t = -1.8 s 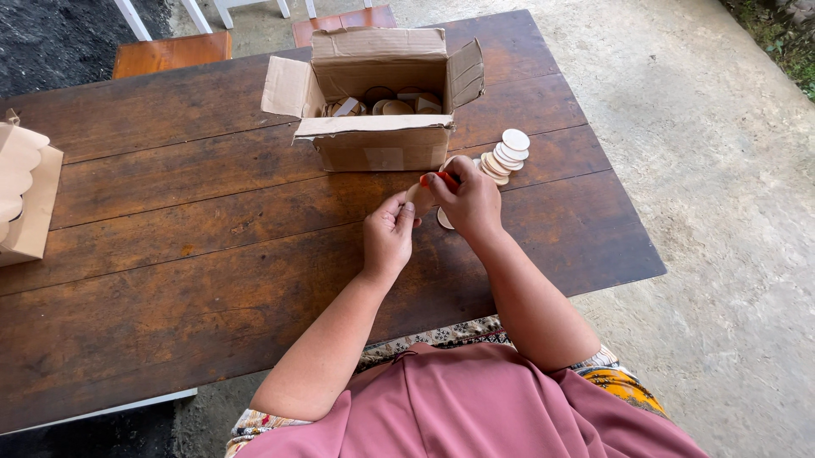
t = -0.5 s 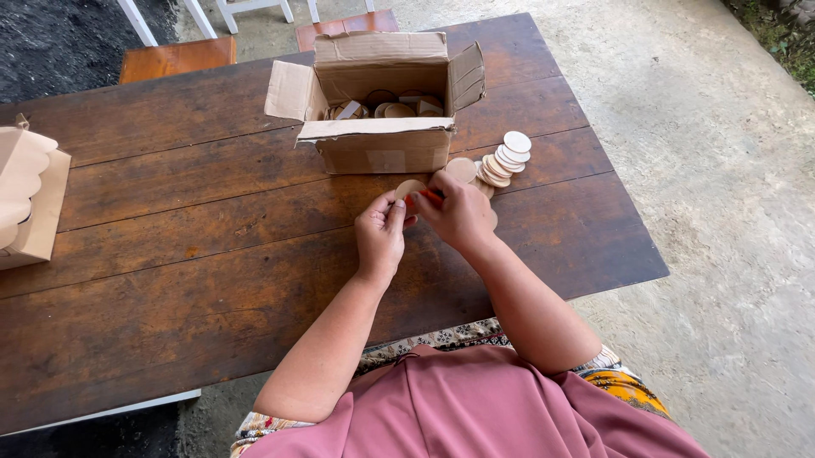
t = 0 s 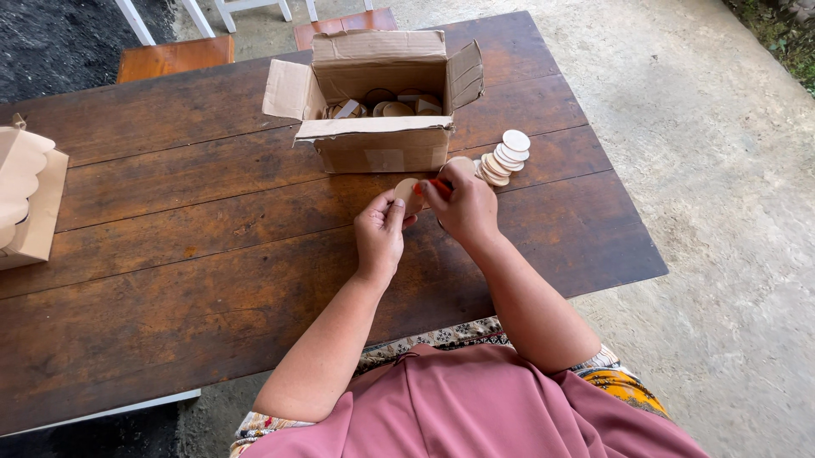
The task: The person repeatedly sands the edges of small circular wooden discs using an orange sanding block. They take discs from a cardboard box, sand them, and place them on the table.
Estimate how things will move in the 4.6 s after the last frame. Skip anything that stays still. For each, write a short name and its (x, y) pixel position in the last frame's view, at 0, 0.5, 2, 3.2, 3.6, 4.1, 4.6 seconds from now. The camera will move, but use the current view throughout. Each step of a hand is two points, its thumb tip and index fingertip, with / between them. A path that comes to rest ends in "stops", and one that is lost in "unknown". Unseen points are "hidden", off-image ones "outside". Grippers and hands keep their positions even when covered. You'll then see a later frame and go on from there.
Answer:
folded orange sandpaper: (432, 187) (432, 185) (424, 193) (432, 182) (432, 184) (421, 198) (421, 200)
right hand: (423, 185)/(438, 183) (424, 185)/(438, 183) (415, 190)/(431, 188) (426, 179)/(438, 177) (424, 183)/(438, 182) (413, 198)/(428, 194) (412, 200)/(426, 196)

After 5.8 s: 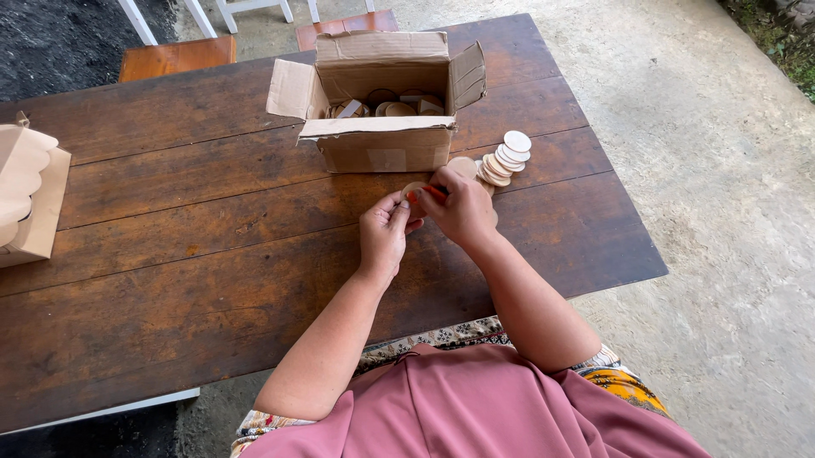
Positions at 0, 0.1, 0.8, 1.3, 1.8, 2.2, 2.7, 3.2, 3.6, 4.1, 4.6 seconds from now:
folded orange sandpaper: (425, 192) (426, 191) (439, 176) (446, 182) (441, 183) (438, 184) (432, 192) (432, 191) (433, 190) (434, 180) (430, 187)
round wooden disc: (414, 197) (415, 199) (420, 201) (450, 224) (460, 220) (451, 218) (451, 218) (451, 218) (451, 218) (451, 218) hidden
round wooden disc with white strip: hidden hidden hidden hidden hidden hidden hidden hidden (418, 75) (413, 194) (412, 201)
left hand: (410, 200)/(417, 191) (409, 201)/(417, 191) (410, 204)/(418, 194) (443, 218)/(448, 216) (450, 218)/(444, 216) (403, 193)/(407, 198) (415, 100)/(411, 104) (424, 97)/(428, 99) (399, 73)/(404, 71) (398, 204)/(401, 208) (403, 209)/(401, 189)
right hand: (420, 195)/(433, 189) (421, 192)/(434, 187) (440, 171)/(449, 176) (452, 186)/(446, 177) (444, 190)/(444, 174) (432, 199)/(433, 177) (425, 208)/(428, 192) (423, 206)/(425, 192) (424, 202)/(428, 189) (430, 191)/(426, 180) (418, 202)/(422, 181)

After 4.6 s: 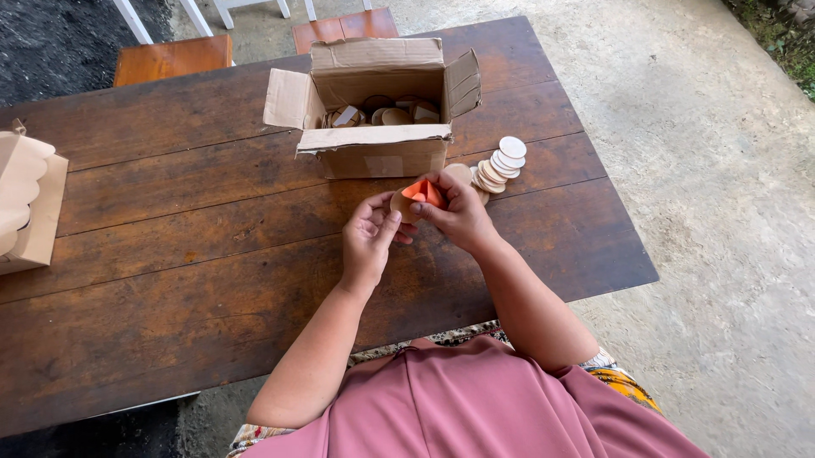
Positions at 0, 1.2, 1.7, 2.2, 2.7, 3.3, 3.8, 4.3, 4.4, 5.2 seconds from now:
folded orange sandpaper: (423, 192) (409, 202) (413, 200) (407, 208) (412, 208) (416, 201) (409, 216) (418, 204) (413, 211) (411, 213)
round wooden disc with white strip: (405, 206) (385, 201) (388, 203) (385, 201) (389, 201) (393, 209) stops
left hand: (396, 214)/(395, 194) (374, 209)/(375, 205) (378, 210)/(378, 207) (373, 208)/(373, 206) (375, 208)/(376, 207) (382, 214)/(383, 211) (379, 213)/(380, 212) (387, 217)/(392, 215) stops
right hand: (411, 207)/(415, 185) (405, 209)/(407, 190) (410, 205)/(412, 191) (401, 217)/(406, 197) (409, 222)/(420, 205) (421, 197)/(429, 199) (413, 218)/(422, 214) (421, 203)/(430, 203) (416, 213)/(426, 211) (416, 215)/(426, 212)

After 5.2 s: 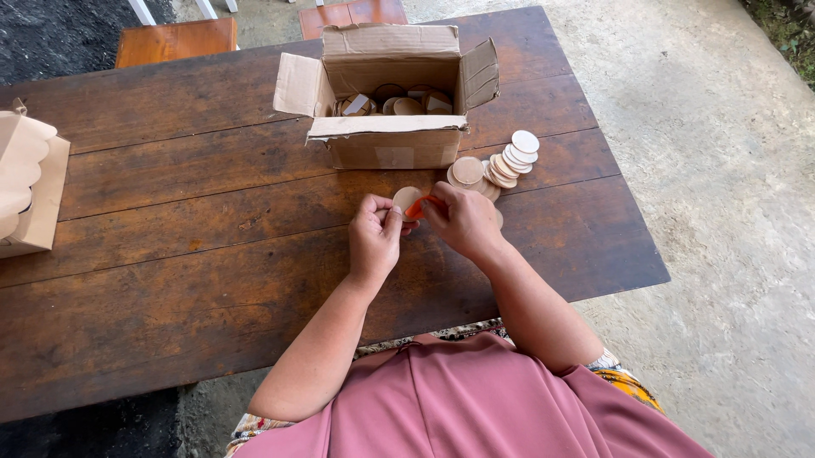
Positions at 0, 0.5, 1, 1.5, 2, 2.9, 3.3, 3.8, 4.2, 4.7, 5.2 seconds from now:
folded orange sandpaper: (420, 206) (431, 191) (430, 189) (425, 192) (416, 205) (428, 187) (424, 189) (429, 184) (423, 192) (412, 208) (423, 195)
right hand: (426, 208)/(436, 205) (439, 192)/(447, 191) (439, 191)/(449, 191) (431, 194)/(442, 194) (423, 207)/(437, 206) (434, 188)/(445, 191) (430, 191)/(441, 192) (432, 182)/(442, 185) (427, 192)/(438, 194) (420, 207)/(433, 207) (429, 194)/(440, 196)

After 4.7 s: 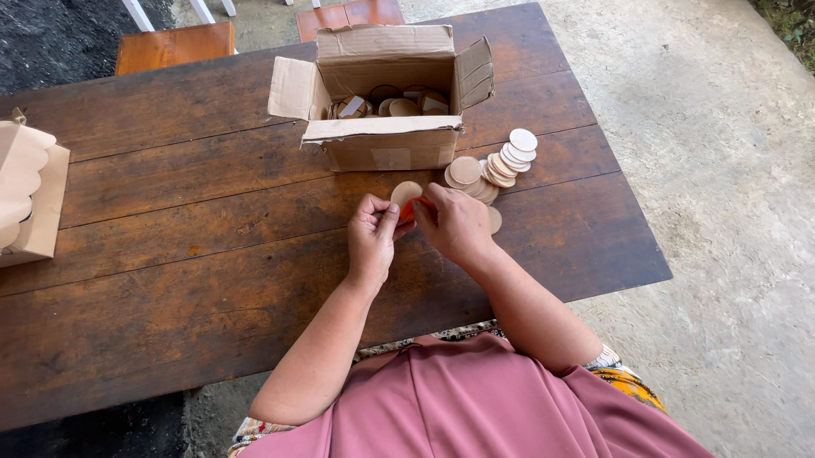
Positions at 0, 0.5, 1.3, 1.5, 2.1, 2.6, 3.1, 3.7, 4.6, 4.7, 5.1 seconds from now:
folded orange sandpaper: (411, 210) (422, 196) (421, 194) (429, 185) (422, 191) (422, 190) (423, 189) (422, 193) (430, 183) stops
right hand: (419, 209)/(432, 208) (428, 196)/(439, 197) (430, 194)/(438, 192) (437, 185)/(448, 188) (430, 190)/(439, 190) (428, 189)/(440, 191) (430, 189)/(442, 192) (429, 191)/(441, 193) (438, 184)/(449, 186) stops

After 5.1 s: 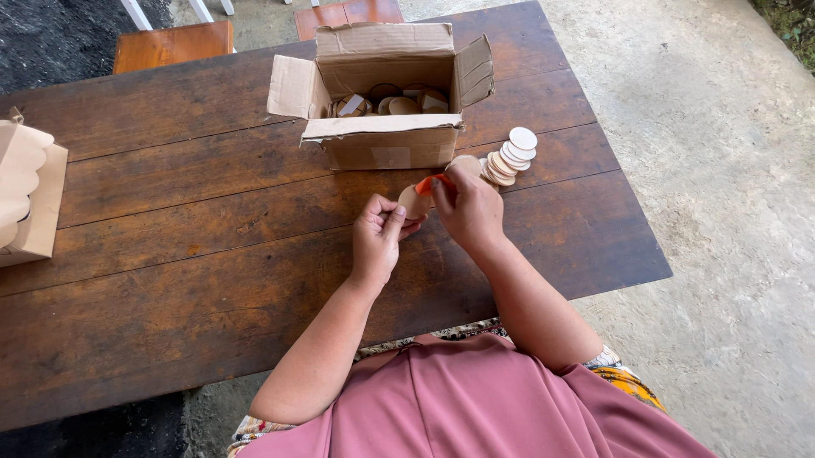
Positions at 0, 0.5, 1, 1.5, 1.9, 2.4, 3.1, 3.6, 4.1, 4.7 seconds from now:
folded orange sandpaper: (428, 183) (429, 182) (427, 184) (416, 197) (415, 200) (444, 172) (451, 175) (440, 181) (437, 185) (434, 185)
round wooden disc with white strip: (413, 202) (415, 202) (416, 203) (402, 195) (398, 193) (417, 205) (452, 214) stops
round wooden disc: (402, 106) (402, 106) (402, 106) (402, 106) (402, 106) (402, 106) (402, 106) hidden hidden (422, 104)
left hand: (401, 206)/(402, 207) (403, 207)/(403, 207) (403, 207)/(405, 208) (391, 200)/(391, 203) (384, 200)/(383, 202) (403, 207)/(403, 207) (425, 194)/(429, 193) (425, 82)/(418, 89) (427, 91)/(431, 89) (402, 105)/(407, 104)
right hand: (434, 182)/(446, 187) (434, 181)/(445, 182) (432, 181)/(443, 178) (423, 197)/(432, 191) (420, 201)/(430, 195) (451, 168)/(459, 169) (455, 170)/(460, 171) (448, 177)/(456, 177) (443, 179)/(450, 179) (438, 180)/(446, 180)

